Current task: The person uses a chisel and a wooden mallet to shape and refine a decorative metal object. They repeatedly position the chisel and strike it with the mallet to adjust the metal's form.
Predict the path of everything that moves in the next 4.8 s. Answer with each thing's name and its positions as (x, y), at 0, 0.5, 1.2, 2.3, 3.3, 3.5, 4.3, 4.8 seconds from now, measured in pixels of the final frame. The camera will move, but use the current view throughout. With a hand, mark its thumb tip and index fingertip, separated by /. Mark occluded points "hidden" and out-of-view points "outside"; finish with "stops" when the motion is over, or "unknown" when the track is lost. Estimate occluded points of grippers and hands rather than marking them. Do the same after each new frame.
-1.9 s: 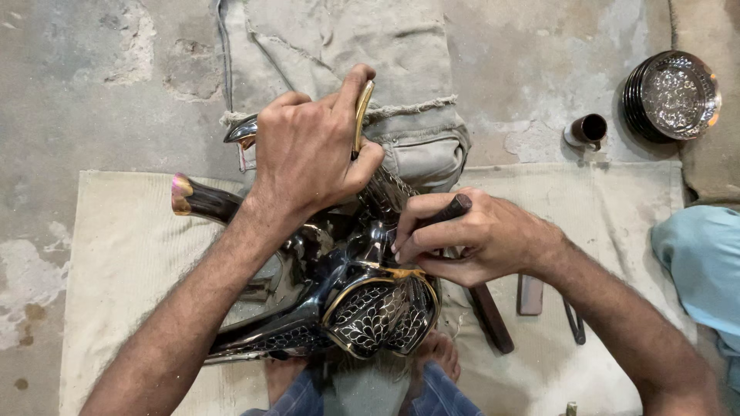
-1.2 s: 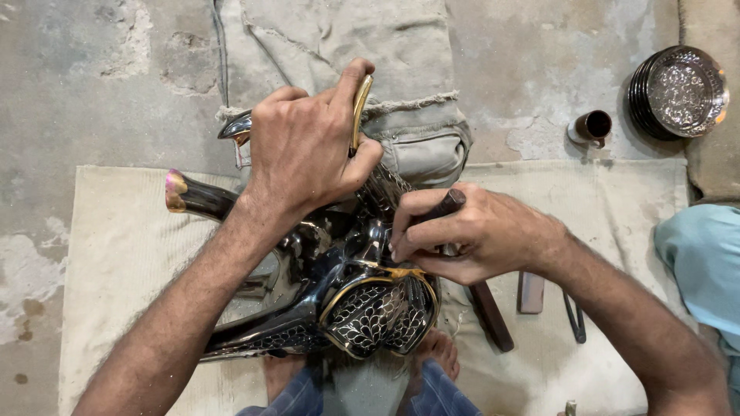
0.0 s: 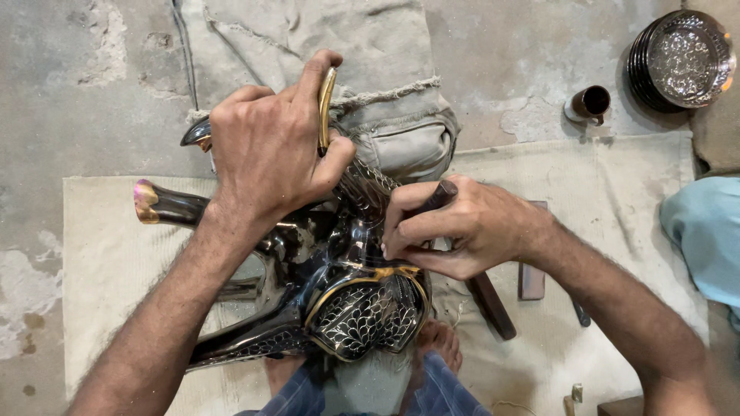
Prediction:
thin dark metal chisel: (423, 209) (430, 215) (434, 216) (439, 213) (451, 210) (458, 212) (477, 236) (474, 235)
right hand: (409, 263)/(399, 257) (418, 267)/(403, 263) (424, 265)/(411, 259) (426, 265)/(415, 260) (438, 261)/(425, 257) (445, 260)/(436, 256) (443, 248)/(448, 240) (438, 247)/(442, 235)

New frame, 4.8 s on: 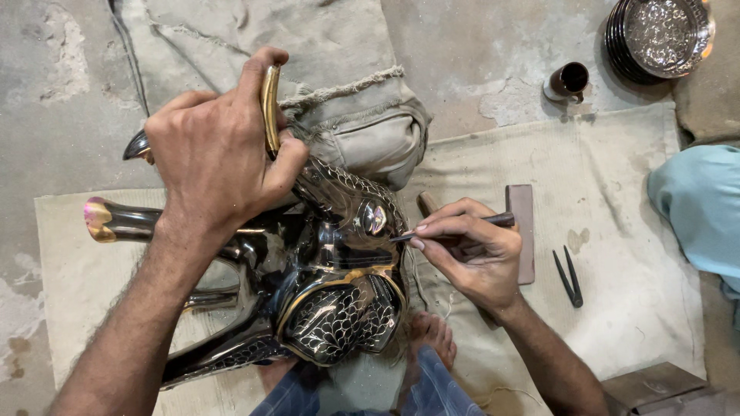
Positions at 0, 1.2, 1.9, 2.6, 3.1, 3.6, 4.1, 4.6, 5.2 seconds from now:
thin dark metal chisel: (456, 229) (455, 220) (457, 219) (433, 214) (435, 212) (522, 186) (424, 223) (415, 230) (413, 233)
right hand: (419, 243)/(422, 231) (420, 241)/(422, 233) (426, 259)/(418, 253) (422, 261)/(414, 258) (425, 265)/(413, 258) (473, 201)/(474, 196) (389, 237)/(388, 223) (377, 236)/(379, 218) (374, 237)/(372, 220)

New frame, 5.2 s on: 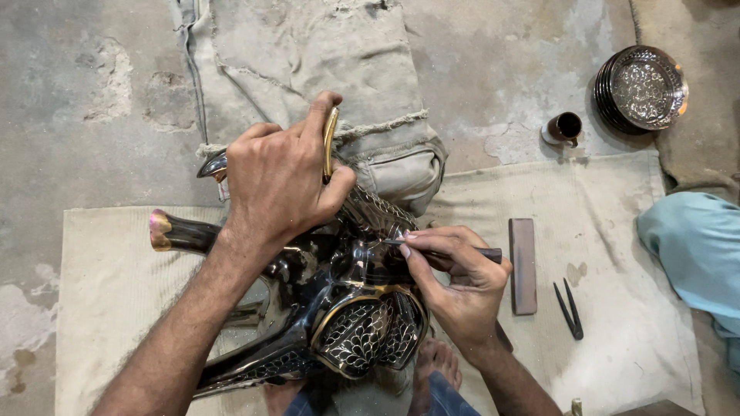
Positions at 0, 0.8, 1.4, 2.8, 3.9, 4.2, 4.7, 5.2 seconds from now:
thin dark metal chisel: (444, 250) (444, 247) (440, 242) (435, 230) (433, 222) (430, 221) (432, 216) (432, 225)
right hand: (408, 253)/(409, 237) (407, 252)/(408, 239) (406, 254)/(405, 242) (411, 256)/(406, 246) (417, 264)/(408, 260) (417, 266)/(410, 262) (421, 261)/(410, 262) (419, 273)/(408, 268)

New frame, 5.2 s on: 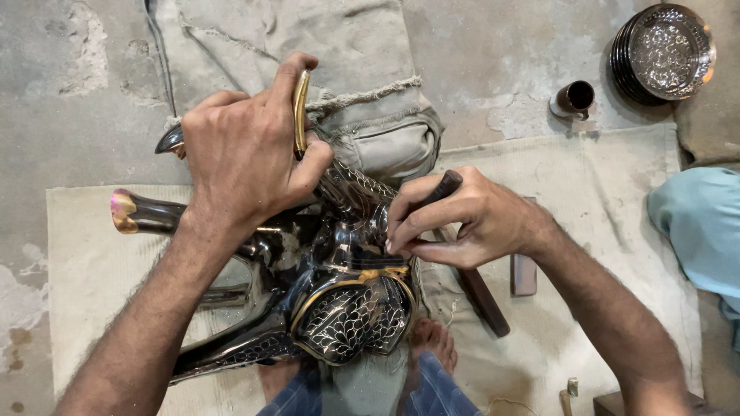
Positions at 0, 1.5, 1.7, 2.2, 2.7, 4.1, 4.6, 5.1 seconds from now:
thin dark metal chisel: (425, 205) (406, 212) (405, 205) (404, 208) (404, 209) (452, 214) (457, 222) (430, 248)
right hand: (409, 257)/(396, 251) (411, 260)/(403, 257) (410, 260)/(397, 255) (415, 258)/(409, 251) (414, 255)/(414, 250) (430, 259)/(418, 255) (436, 258)/(427, 254) (394, 256)/(392, 242)

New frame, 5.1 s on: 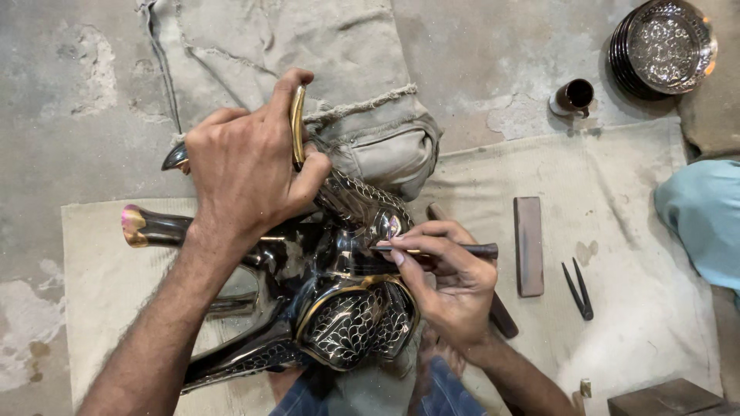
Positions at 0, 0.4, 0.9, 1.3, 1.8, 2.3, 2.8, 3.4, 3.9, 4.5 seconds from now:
black and gold metal elephant figurine: (314, 268) (314, 266) (314, 268) (313, 267) (313, 267) (312, 268) (312, 268) (331, 269) (346, 266) (349, 248)
thin dark metal chisel: (437, 250) (429, 248) (428, 251) (430, 257) (431, 262) (425, 282) (414, 292) (465, 286) (452, 290) (457, 264)
left hand: (304, 148)/(300, 73) (308, 147)/(302, 73) (307, 147)/(300, 75) (306, 147)/(301, 72) (307, 148)/(301, 73) (308, 147)/(300, 73) (304, 146)/(298, 73) (314, 153)/(298, 77) (319, 149)/(293, 89) (326, 130)/(294, 68)
right hand: (402, 259)/(399, 245) (393, 247)/(396, 232) (392, 250)/(395, 237) (394, 256)/(395, 245) (393, 261)/(396, 252) (386, 270)/(388, 267) (376, 280)/(375, 276) (446, 309)/(443, 313) (426, 304)/(437, 288) (430, 269)/(441, 255)

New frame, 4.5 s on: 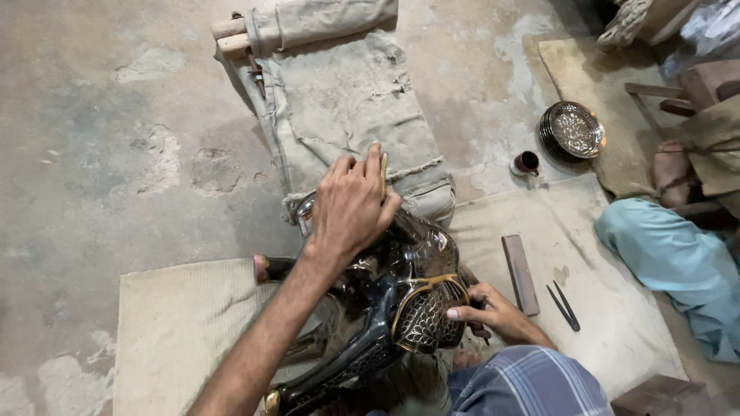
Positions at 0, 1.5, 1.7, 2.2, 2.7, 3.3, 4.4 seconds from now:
black and gold metal elephant figurine: (384, 287) (354, 268) (354, 269) (351, 267) (359, 275) stops
thin dark metal chisel: (476, 314) (442, 309) (444, 311) (477, 284) (410, 205) (402, 194) (440, 203)
flat wooden mallet stick: (467, 277) (467, 277) (467, 277) (467, 277) (467, 277) (480, 301) (529, 216)
left hand: (386, 190)/(370, 147) (374, 168)/(378, 114) (376, 168)/(373, 114) (363, 167)/(367, 104) (410, 208)/(428, 196) (410, 215)/(412, 167) (427, 230)/(444, 183)
right hand: (452, 315)/(463, 306) (422, 324)/(429, 316) (420, 322)/(425, 327) (441, 294)/(439, 286) (408, 225)/(394, 223) (480, 312)/(484, 281) (515, 251)/(528, 210)

